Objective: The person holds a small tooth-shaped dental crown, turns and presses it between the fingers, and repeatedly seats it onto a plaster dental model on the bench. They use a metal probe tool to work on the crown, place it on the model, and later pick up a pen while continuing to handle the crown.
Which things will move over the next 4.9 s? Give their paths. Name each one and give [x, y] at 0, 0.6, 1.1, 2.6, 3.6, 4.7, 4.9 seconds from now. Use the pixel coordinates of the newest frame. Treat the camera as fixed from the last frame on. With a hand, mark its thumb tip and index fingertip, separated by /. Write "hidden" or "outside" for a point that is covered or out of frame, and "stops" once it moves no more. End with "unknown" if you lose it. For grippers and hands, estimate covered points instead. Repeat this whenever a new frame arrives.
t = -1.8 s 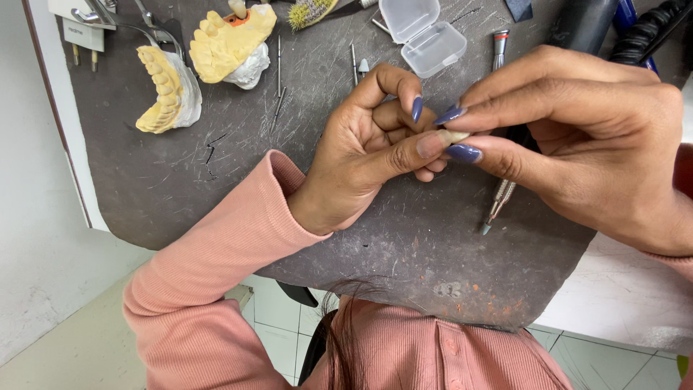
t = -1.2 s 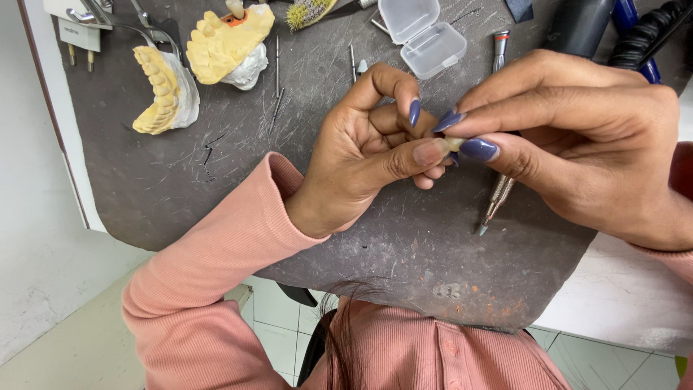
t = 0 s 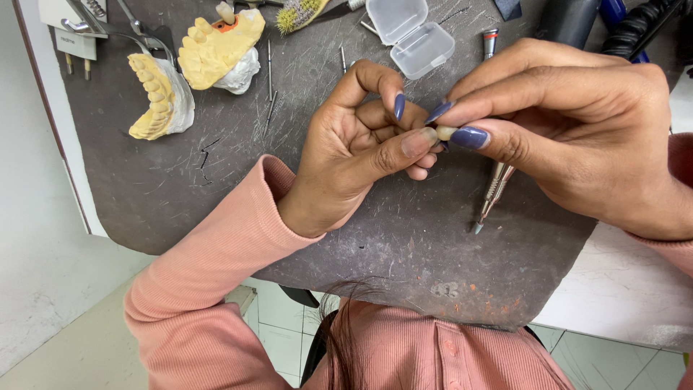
left hand: [415, 142]/[389, 114] [422, 151]/[389, 121] [421, 150]/[377, 125] [412, 131]/[367, 131] [416, 140]/[371, 125] [416, 150]/[355, 145] [414, 149]/[355, 144]
right hand: [466, 133]/[455, 111] [466, 141]/[463, 113] [457, 141]/[462, 122] [465, 129]/[453, 102] [466, 131]/[450, 104] [458, 144]/[455, 126] [463, 142]/[457, 127]

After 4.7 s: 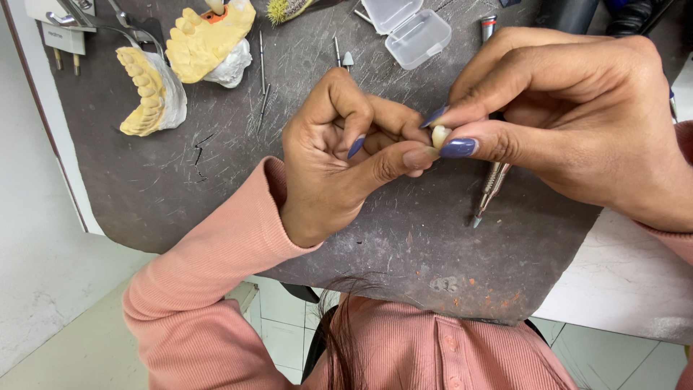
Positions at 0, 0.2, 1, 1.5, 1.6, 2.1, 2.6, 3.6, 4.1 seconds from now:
ivory dental crown with metal post: [440, 136] [442, 137] [446, 123] [441, 126] [443, 123] [446, 138] [452, 150] [448, 148] [451, 159]
left hand: [415, 144]/[353, 139] [413, 143]/[353, 139] [404, 130]/[353, 135] [407, 140]/[356, 131] [413, 143]/[359, 133] [412, 162]/[359, 146] [415, 163]/[363, 152] [411, 162]/[371, 149] [427, 168]/[378, 143]
right hand: [457, 137]/[454, 119] [462, 135]/[456, 119] [467, 126]/[451, 99] [468, 131]/[454, 106] [467, 130]/[451, 103] [474, 143]/[453, 116] [474, 148]/[458, 126] [477, 141]/[467, 125] [482, 149]/[465, 136]

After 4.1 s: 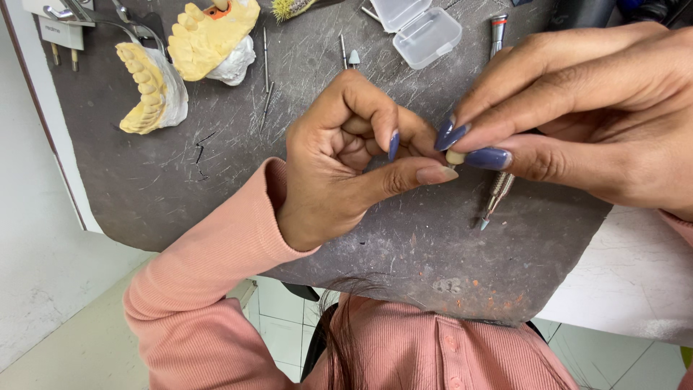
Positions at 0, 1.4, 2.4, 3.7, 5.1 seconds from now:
ivory dental crown with metal post: [455, 158] [458, 165] [456, 138] [450, 144] [456, 196]
left hand: [430, 167]/[382, 142] [428, 177]/[408, 140] [433, 163]/[442, 154] [425, 152]/[447, 126] [434, 193]/[449, 177]
right hand: [487, 148]/[469, 135] [488, 145]/[457, 132] [474, 125]/[451, 111] [468, 160]/[454, 122] [457, 200]/[464, 171]

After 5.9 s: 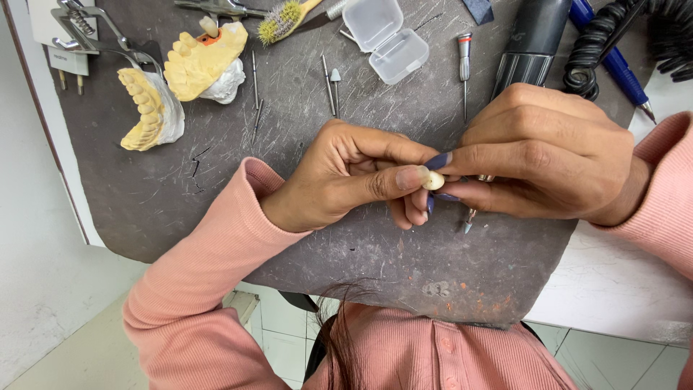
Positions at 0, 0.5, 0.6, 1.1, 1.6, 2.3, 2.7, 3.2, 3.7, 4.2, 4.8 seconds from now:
ivory dental crown with metal post: [433, 181] [430, 176] [432, 174] [436, 172] [441, 173] [450, 183] [449, 187] [448, 186] [453, 188] [457, 181] [455, 164]
left hand: [412, 178]/[435, 177] [409, 172]/[433, 176] [411, 169]/[438, 166] [417, 171]/[441, 150] [415, 168]/[436, 152] [423, 180]/[441, 156] [423, 183]/[439, 165] [423, 188]/[437, 168] [421, 185]/[437, 170] [424, 180]/[438, 167] [422, 180]/[436, 158]
right hand: [438, 191]/[448, 155] [439, 183]/[446, 148] [437, 175]/[447, 147] [441, 180]/[449, 146] [447, 172]/[456, 146] [455, 182]/[465, 156] [454, 189]/[462, 162] [450, 187]/[461, 159] [456, 184]/[464, 161] [462, 180]/[462, 157] [459, 168]/[463, 139]

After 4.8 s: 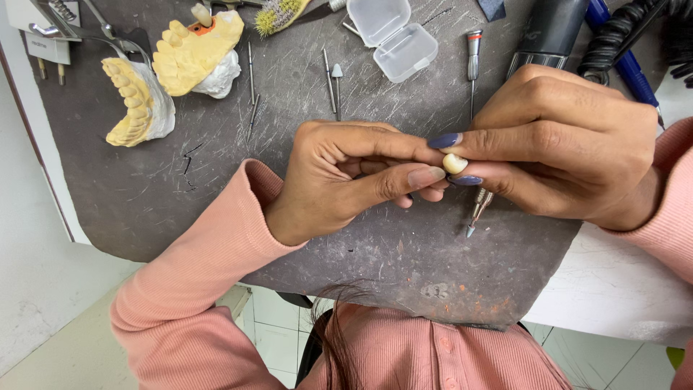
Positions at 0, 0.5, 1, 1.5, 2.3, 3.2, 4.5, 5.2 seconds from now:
ivory dental crown with metal post: [455, 164] [455, 167] [457, 171] [458, 171] [454, 189] [455, 200] stops
left hand: [421, 179]/[436, 157] [430, 188]/[427, 164] [431, 188]/[417, 174] [433, 190]/[408, 164] [430, 210]/[422, 181] [419, 227]/[429, 214] [427, 220]/[417, 189] [429, 219]/[416, 190]
right hand: [458, 167]/[464, 138] [467, 170]/[473, 144] [478, 174]/[470, 148] [468, 172]/[471, 148] [458, 197]/[462, 165] [464, 206]/[462, 173] stops

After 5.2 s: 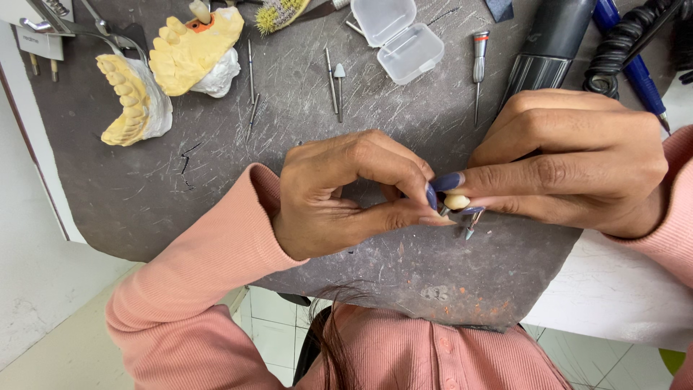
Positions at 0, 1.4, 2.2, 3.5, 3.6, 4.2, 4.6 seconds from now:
ivory dental crown with metal post: [455, 203] [459, 201] [453, 212] [457, 233] stops
left hand: [429, 220]/[417, 191] [426, 217]/[410, 178] [432, 236]/[421, 205] [426, 252]/[427, 223] [427, 254]/[431, 229] [420, 254]/[421, 236] [418, 257]/[422, 237]
right hand: [470, 208]/[459, 175] [467, 206]/[469, 170] [469, 218]/[463, 188] [467, 244]/[460, 212] stops

